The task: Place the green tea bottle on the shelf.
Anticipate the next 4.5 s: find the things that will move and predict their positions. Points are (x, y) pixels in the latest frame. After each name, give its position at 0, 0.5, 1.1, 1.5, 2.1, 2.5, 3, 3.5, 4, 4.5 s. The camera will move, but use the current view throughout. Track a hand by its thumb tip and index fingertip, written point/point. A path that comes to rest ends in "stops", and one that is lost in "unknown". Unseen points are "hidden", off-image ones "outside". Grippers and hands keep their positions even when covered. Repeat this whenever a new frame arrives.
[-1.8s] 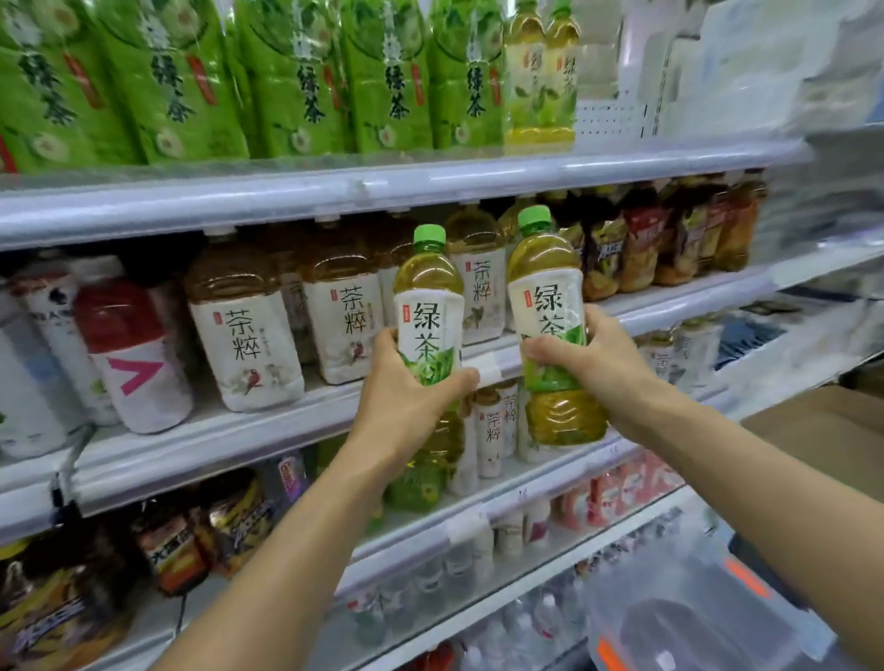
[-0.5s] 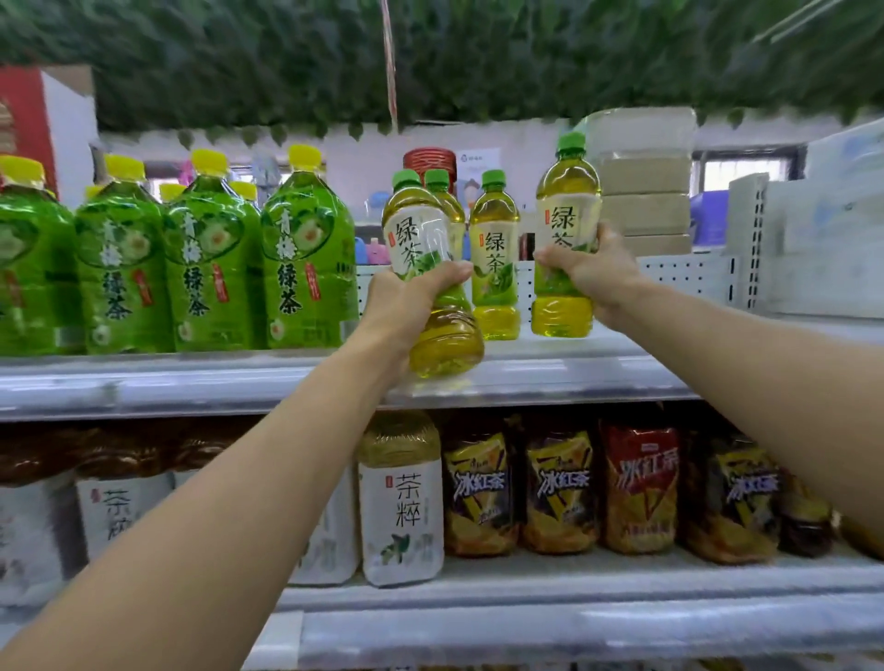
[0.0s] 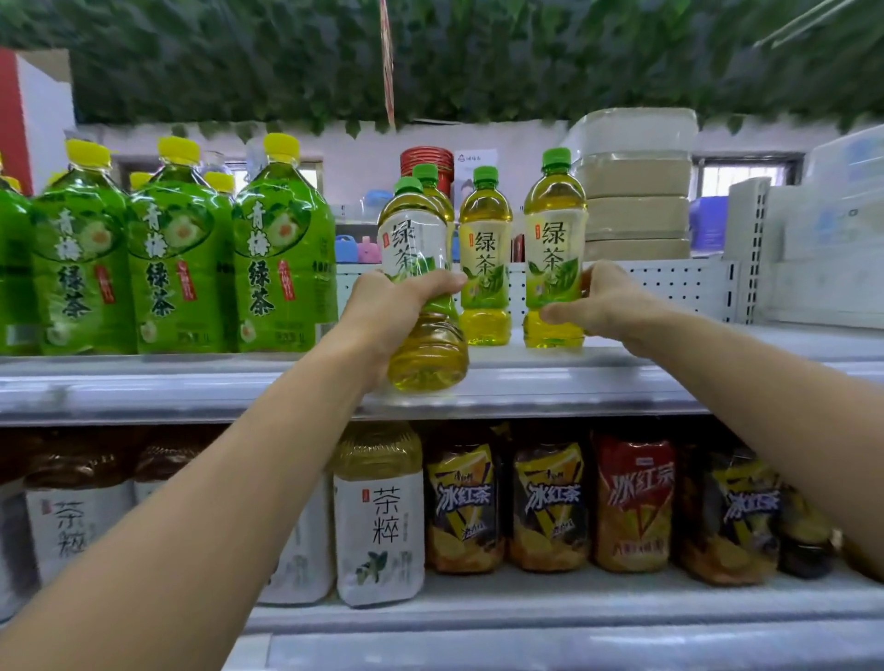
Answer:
green tea bottle with green cap: (420, 284) (422, 288) (447, 232) (595, 204) (608, 253) (597, 256) stops
left hand: (473, 279)/(440, 279) (470, 281)/(441, 284) (507, 237)/(449, 224) (476, 227)/(422, 228) (477, 294)/(417, 268) (473, 296)/(419, 273) (462, 303)/(427, 281) (329, 587)/(285, 461) unknown
right hand: (533, 316)/(544, 293) (530, 312)/(532, 294) (451, 340)/(444, 293) (554, 284)/(578, 251) (577, 314)/(588, 285) (572, 317)/(580, 292) (582, 317)/(592, 305) (475, 560)/(484, 467) unknown

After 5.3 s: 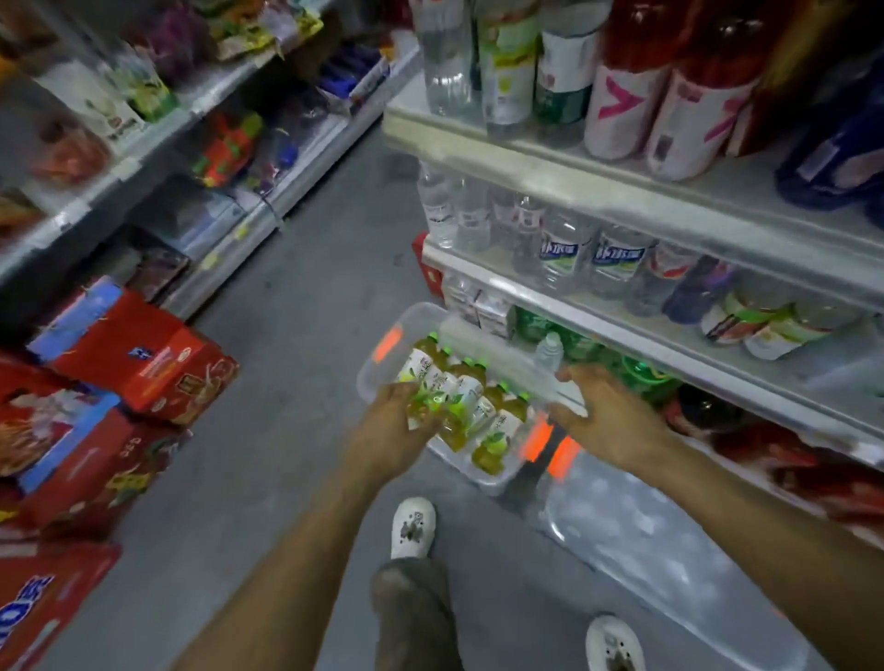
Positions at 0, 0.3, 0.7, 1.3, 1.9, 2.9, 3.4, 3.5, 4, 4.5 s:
green tea bottle with green cap: (417, 365) (417, 365) (416, 361) (420, 379) (583, 444) hidden hidden hidden hidden hidden
green tea bottle with green cap: (464, 403) (464, 403) (464, 398) (472, 418) (699, 485) hidden hidden hidden hidden hidden
left hand: (447, 414)/(418, 386) (408, 389)/(403, 375) (424, 384)/(403, 357) (434, 389)/(421, 379) (585, 491)/(576, 415) unknown
right hand: (549, 403)/(559, 374) (455, 404)/(466, 402) (441, 399)/(486, 402) (452, 420)/(480, 422) (646, 517)/(693, 498) unknown

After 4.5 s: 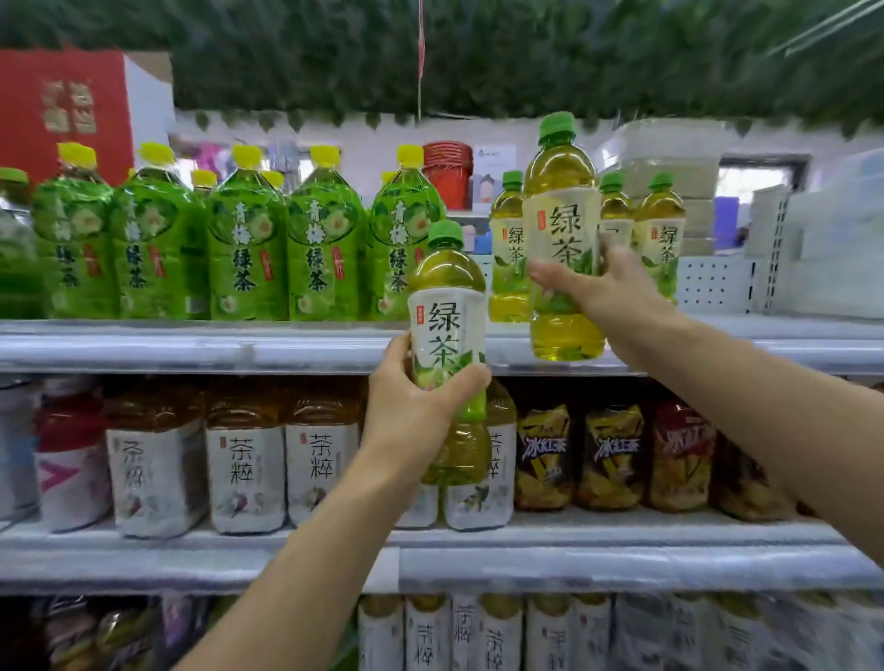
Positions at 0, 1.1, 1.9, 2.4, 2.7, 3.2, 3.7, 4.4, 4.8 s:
green tea bottle with green cap: (449, 349) (470, 279) (575, 242) stops
green tea bottle with green cap: (562, 239) (523, 238) (514, 239) stops
left hand: (490, 366)/(455, 332) (509, 305)/(477, 272) (547, 291)/(491, 248) (548, 309)/(495, 243) (542, 306)/(486, 244) (489, 373)/(434, 307) outside outside outside
right hand: (524, 265)/(552, 242) (499, 233)/(531, 220) (549, 219)/(567, 217) (549, 306)/(579, 277) (552, 304)/(591, 280) (539, 362)/(557, 308) outside outside outside

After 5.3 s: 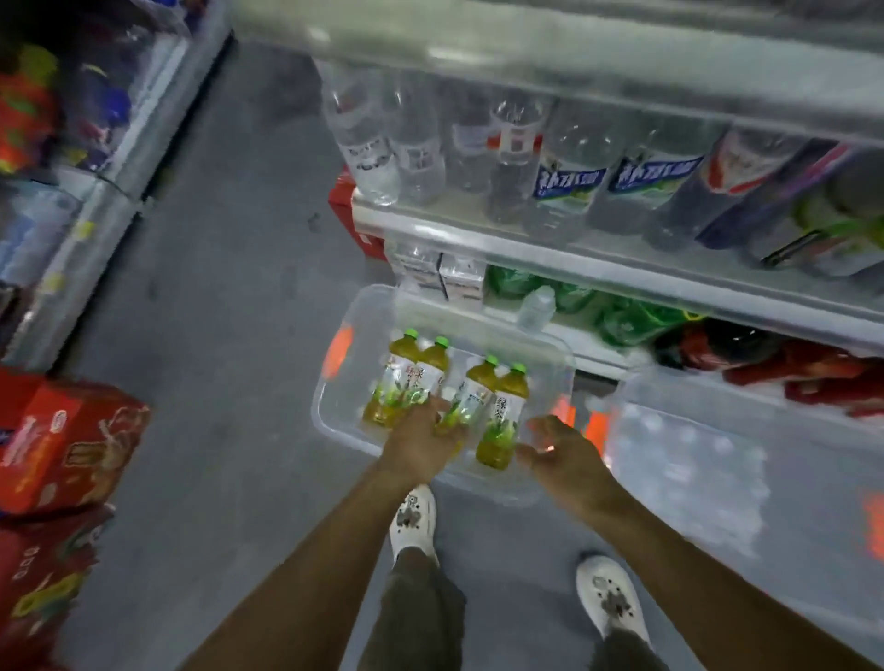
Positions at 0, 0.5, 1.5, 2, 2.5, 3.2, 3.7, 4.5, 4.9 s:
green tea bottle with green cap: (470, 397) (470, 399) (587, 427) hidden hidden hidden hidden hidden hidden
green tea bottle with green cap: (504, 415) (503, 411) (659, 446) hidden hidden hidden hidden hidden hidden
left hand: (465, 429)/(449, 408) (468, 424)/(451, 394) (612, 464)/(603, 407) unknown
right hand: (516, 452)/(526, 436) (483, 424)/(525, 405) (644, 487)/(651, 447) unknown

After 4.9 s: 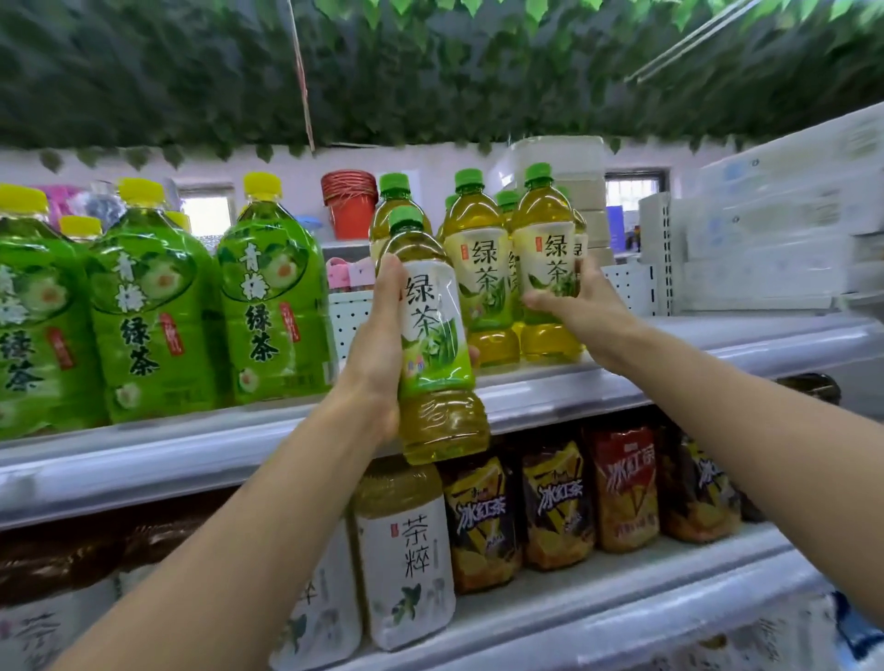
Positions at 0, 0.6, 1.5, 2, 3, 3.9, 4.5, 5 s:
green tea bottle with green cap: (428, 335) (557, 301) (663, 258) (632, 264) (715, 260) hidden hidden hidden
left hand: (398, 256)/(465, 310) (506, 229)/(524, 254) (577, 320)/(543, 250) (582, 316)/(546, 247) (619, 442)/(553, 358) unknown
right hand: (519, 299)/(547, 269) (554, 357)/(539, 340) (633, 299)/(637, 280) (604, 301)/(600, 293) (645, 455)/(628, 396) unknown

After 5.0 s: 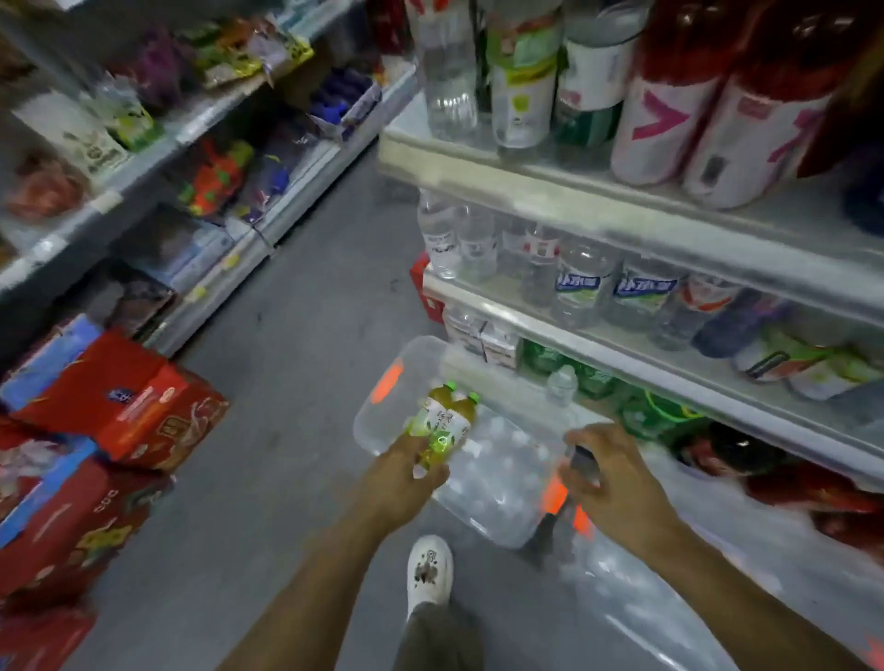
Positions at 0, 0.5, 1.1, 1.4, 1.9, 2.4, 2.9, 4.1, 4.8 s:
green tea bottle with green cap: (430, 414) (430, 414) (435, 422) (455, 433) (738, 634) hidden hidden hidden hidden
green tea bottle with green cap: (450, 429) (450, 429) (462, 438) (492, 449) outside hidden hidden hidden hidden
left hand: (445, 471)/(430, 450) (432, 428)/(416, 416) (444, 433)/(436, 421) (457, 448)/(459, 429) (837, 607)/(747, 546) unknown
right hand: (564, 475)/(566, 447) (440, 446)/(460, 442) (444, 440)/(461, 442) (474, 457)/(487, 449) outside/(862, 653) unknown

